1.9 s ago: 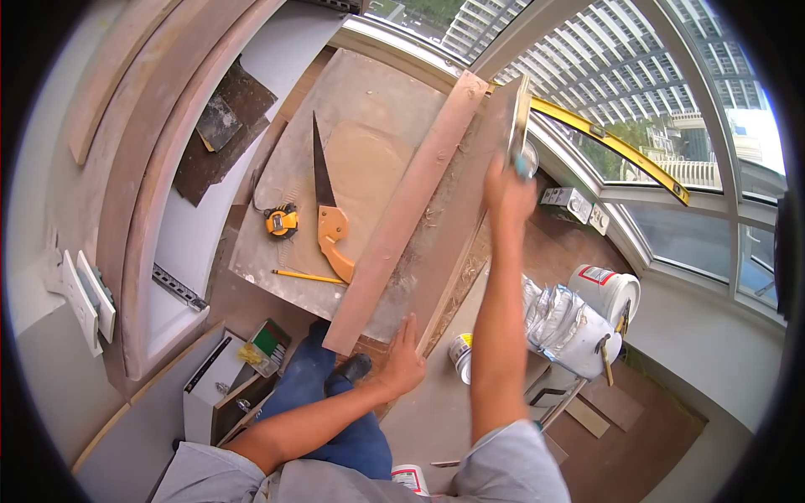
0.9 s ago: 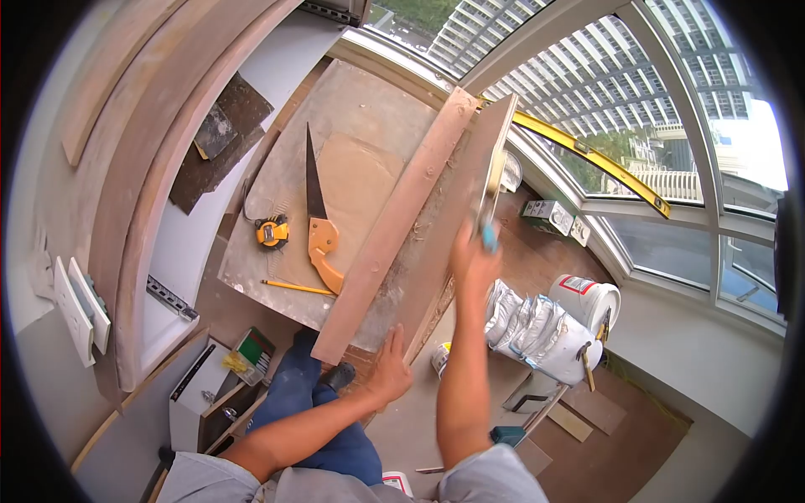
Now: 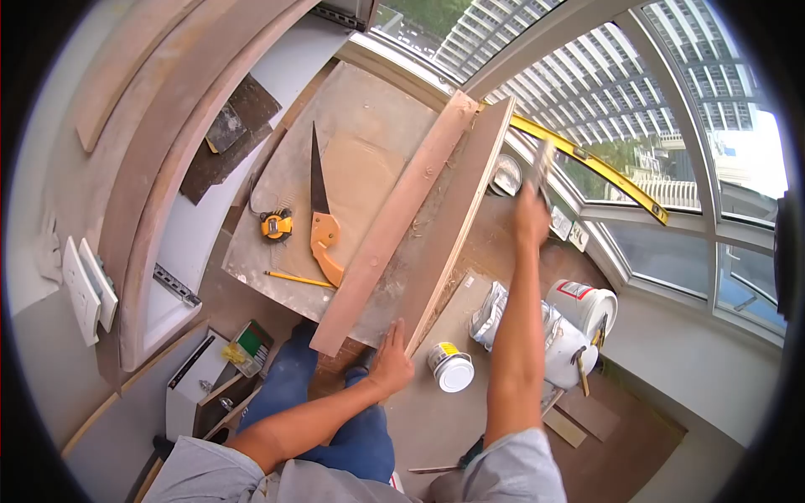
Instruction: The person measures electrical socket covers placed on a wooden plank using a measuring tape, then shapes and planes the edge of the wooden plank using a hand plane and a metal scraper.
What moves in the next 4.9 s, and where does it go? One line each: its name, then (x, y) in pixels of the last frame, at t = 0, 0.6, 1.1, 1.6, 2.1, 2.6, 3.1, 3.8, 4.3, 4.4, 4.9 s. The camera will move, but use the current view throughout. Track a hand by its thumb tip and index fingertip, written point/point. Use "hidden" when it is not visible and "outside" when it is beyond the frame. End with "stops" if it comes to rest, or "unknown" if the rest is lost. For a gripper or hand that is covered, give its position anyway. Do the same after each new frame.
wide wooden plank: (452, 224) (453, 257) (510, 499) outside outside outside outside (430, 451) (454, 244) (451, 245) (456, 224)
metal hand plane with blue lever: (542, 170) (468, 389) (486, 422) hidden hidden hidden hidden (455, 398) (454, 339) (451, 335) (456, 284)
left hand: (408, 355)/(397, 317) (398, 378)/(388, 360) outside/(503, 487) outside outside outside outside outside/(375, 487) (379, 370)/(382, 335) (381, 367)/(381, 337) (397, 345)/(400, 319)
right hand: (530, 182)/(539, 192) (472, 388)/(464, 398) (496, 423)/(469, 417) (551, 448)/(532, 452) (549, 450)/(530, 452) (543, 457)/(522, 460) (541, 458)/(518, 461) (445, 401)/(432, 402) (436, 365)/(439, 360) (434, 358)/(432, 352) (447, 313)/(447, 304)

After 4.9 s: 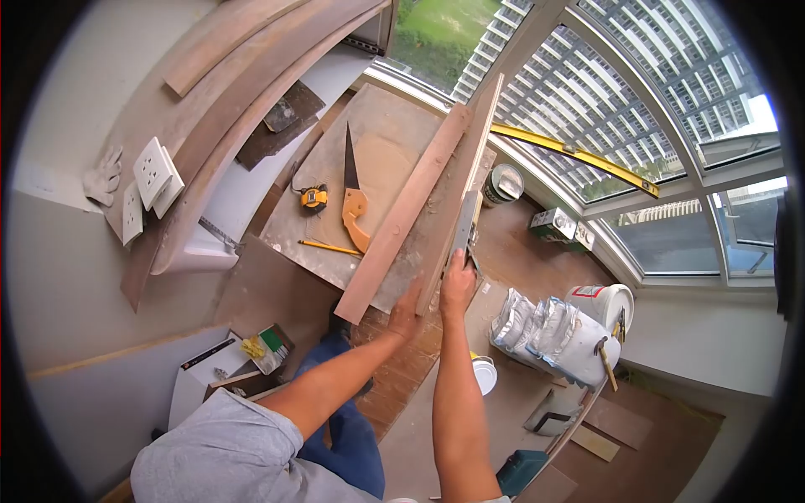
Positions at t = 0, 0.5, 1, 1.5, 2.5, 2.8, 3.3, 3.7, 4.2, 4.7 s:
wide wooden plank: (460, 182) (455, 187) (452, 196) (456, 182) (463, 174) (461, 172) (459, 188) (451, 196) (457, 178) (461, 179)
metal hand plane with blue lever: (465, 226) (461, 236) (428, 297) (459, 220) (463, 198) (473, 178) (504, 88) (457, 218) (470, 162) (505, 81)
left hand: (418, 301)/(420, 268) (424, 281)/(423, 245) (431, 292)/(426, 247) (424, 290)/(423, 246) (419, 292)/(424, 248) (418, 290)/(424, 246) (419, 297)/(424, 244) (422, 293)/(423, 246) (414, 291)/(423, 247) (416, 301)/(421, 250)
right hand: (460, 249)/(461, 252) (447, 263)/(457, 262) (410, 316)/(420, 320) (440, 244)/(451, 247) (447, 214)/(458, 218) (456, 192)/(469, 198) (492, 94)/(503, 101) (439, 239)/(451, 244) (456, 182)/(469, 188) (492, 90)/(502, 99)

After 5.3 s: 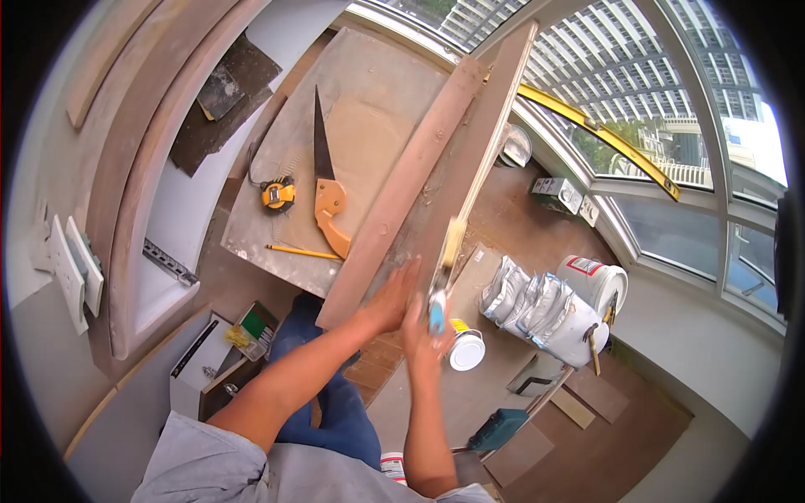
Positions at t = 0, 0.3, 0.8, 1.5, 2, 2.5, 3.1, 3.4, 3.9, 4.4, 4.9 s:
wide wooden plank: (468, 166) (464, 163) (467, 160) (460, 195) (456, 209) (457, 211) (454, 211) (455, 212) (455, 214) (448, 212) (456, 215)
metal hand plane with blue lever: (444, 270) (520, 85) (532, 45) (524, 74) (520, 99) (537, 49) (530, 62) (537, 68) (533, 63) (507, 144) (537, 79)
left hand: (414, 300)/(417, 254) (407, 304)/(415, 251) (406, 315)/(413, 257) (400, 351)/(399, 296) (389, 369)/(386, 317) stops
right hand: (425, 282)/(441, 284) (503, 107)/(518, 116) (516, 58)/(527, 71) (509, 91)/(517, 101) (499, 124)/(515, 129) (526, 66)/(533, 82) (517, 78)/(530, 92) (517, 83)/(529, 95) (515, 77)/(526, 94) (486, 167)/(500, 172) (521, 91)/(534, 107)

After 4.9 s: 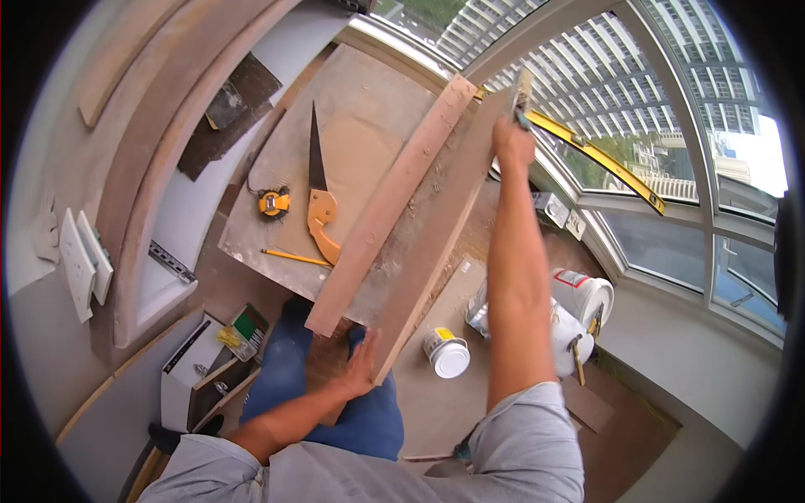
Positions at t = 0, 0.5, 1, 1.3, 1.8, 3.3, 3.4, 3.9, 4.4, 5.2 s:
wide wooden plank: (440, 226) (442, 232) (528, 278) (555, 281) (564, 269) (580, 243) (585, 244) (558, 279) (432, 309) (429, 228)
metal hand plane with blue lever: (521, 99) (475, 353) (484, 395) (502, 391) hidden (472, 405) (471, 409) (473, 408) (470, 374) (440, 408)
left hand: (384, 371)/(377, 326) (370, 376)/(364, 336) outside/(550, 473) outside outside outside/(649, 480) outside/(651, 481) outside/(607, 501) (387, 434)/(411, 417) (415, 389)/(445, 369)
right hand: (505, 110)/(517, 126) (474, 354)/(482, 360) (483, 400)/(480, 411) (503, 398)/(498, 405) (462, 433)/(459, 439) (473, 406)/(468, 410) (472, 410)/(468, 413) (473, 405)/(467, 410) (470, 377)/(461, 389) (445, 418)/(427, 424)

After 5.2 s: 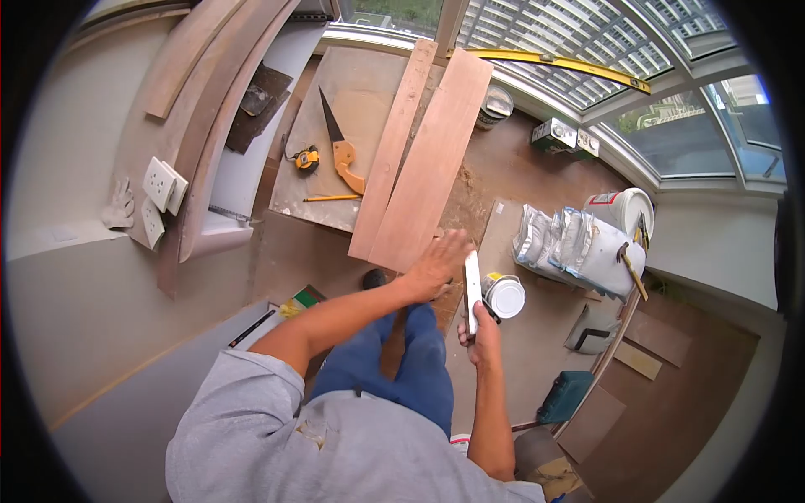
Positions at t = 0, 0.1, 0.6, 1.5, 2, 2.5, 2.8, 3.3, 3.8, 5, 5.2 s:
wide wooden plank: (438, 157) (438, 157) (438, 157) (442, 155) (445, 150) (441, 154) (438, 161) (441, 152) (440, 160) (431, 167) (416, 180)
metal hand plane with blue lever: (473, 289) (470, 303) (496, 192) (480, 168) (483, 107) (489, 83) (476, 141) (489, 84) (483, 108) (462, 190) (467, 157)
left hand: (447, 279)/(465, 244) (463, 285)/(485, 262) (510, 207)/(507, 199) (455, 141)/(443, 115) (458, 111)/(448, 92) (457, 113)/(449, 93) (458, 112)/(449, 93) (458, 112)/(449, 92) (458, 113)/(450, 93) (461, 113)/(450, 94) (444, 113)/(443, 100)
right hand: (480, 299)/(464, 311) (479, 299)/(462, 312) (495, 215)/(483, 206) (475, 170)/(470, 175) (482, 114)/(476, 121) (487, 88)/(480, 97) (471, 152)/(468, 157) (486, 91)/(482, 101) (479, 117)/(475, 129) (457, 198)/(456, 204) (460, 167)/(458, 166)

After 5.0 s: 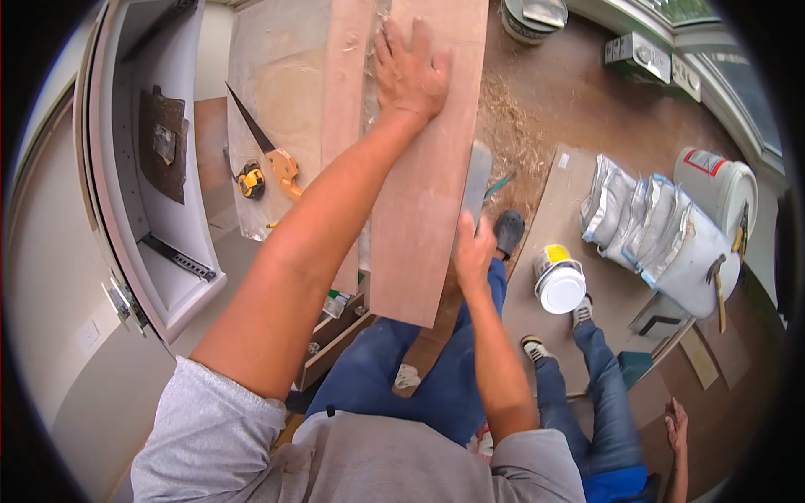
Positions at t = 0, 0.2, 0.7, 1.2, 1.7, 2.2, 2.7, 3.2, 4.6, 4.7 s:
wide wooden plank: (425, 145) (418, 162) (410, 161) (421, 164) (429, 163) (430, 127) (426, 163) (420, 183) (419, 170) (419, 174)
metal hand plane with blue lever: (475, 189) (477, 130) (471, 243) (516, 355) (517, 250) (490, 90) (493, 74) (463, 236) (500, 35) (492, 70)
left hand: (450, 49)/(419, 17) (426, 49)/(420, 25) (434, 51)/(426, 23) (448, 192)/(430, 154) (448, 161)/(432, 125) stops
right hand: (463, 210)/(467, 211) (463, 155)/(464, 148) (470, 268)/(471, 274) (497, 378)/(507, 367) (503, 274)/(496, 273) (486, 112)/(486, 120) (481, 98)/(484, 107) (456, 252)/(457, 251) (478, 39)/(490, 45) (482, 90)/(486, 102)

